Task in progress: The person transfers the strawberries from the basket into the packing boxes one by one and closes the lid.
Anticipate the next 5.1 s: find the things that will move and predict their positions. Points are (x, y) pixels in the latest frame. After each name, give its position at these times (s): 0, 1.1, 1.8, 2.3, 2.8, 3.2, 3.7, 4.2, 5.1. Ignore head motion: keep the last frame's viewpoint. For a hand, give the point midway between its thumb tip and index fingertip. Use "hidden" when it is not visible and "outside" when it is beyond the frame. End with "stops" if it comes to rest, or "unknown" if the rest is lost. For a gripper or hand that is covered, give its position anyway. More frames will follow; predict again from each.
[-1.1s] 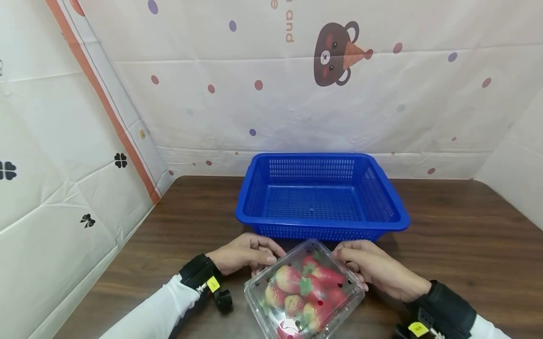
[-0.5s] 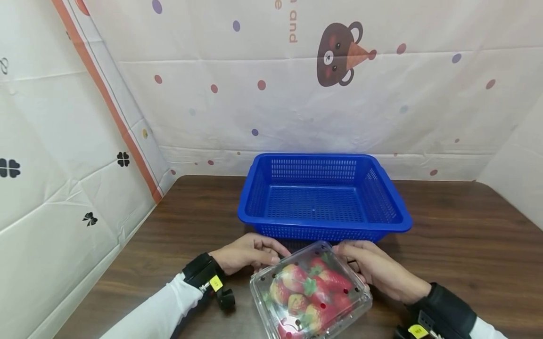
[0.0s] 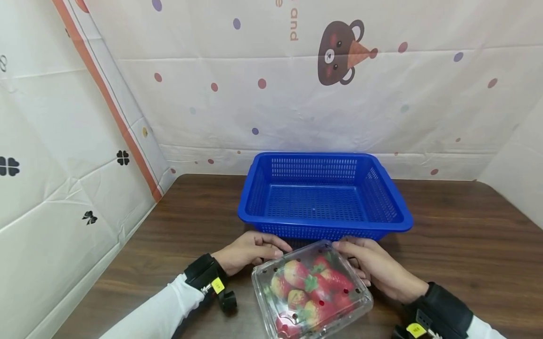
clear plastic box of strawberries: (312, 293) (317, 272) stops
left hand: (284, 255) (267, 269) (268, 289) stops
right hand: (341, 254) (361, 253) (360, 250) (367, 265) (377, 294) (374, 299) stops

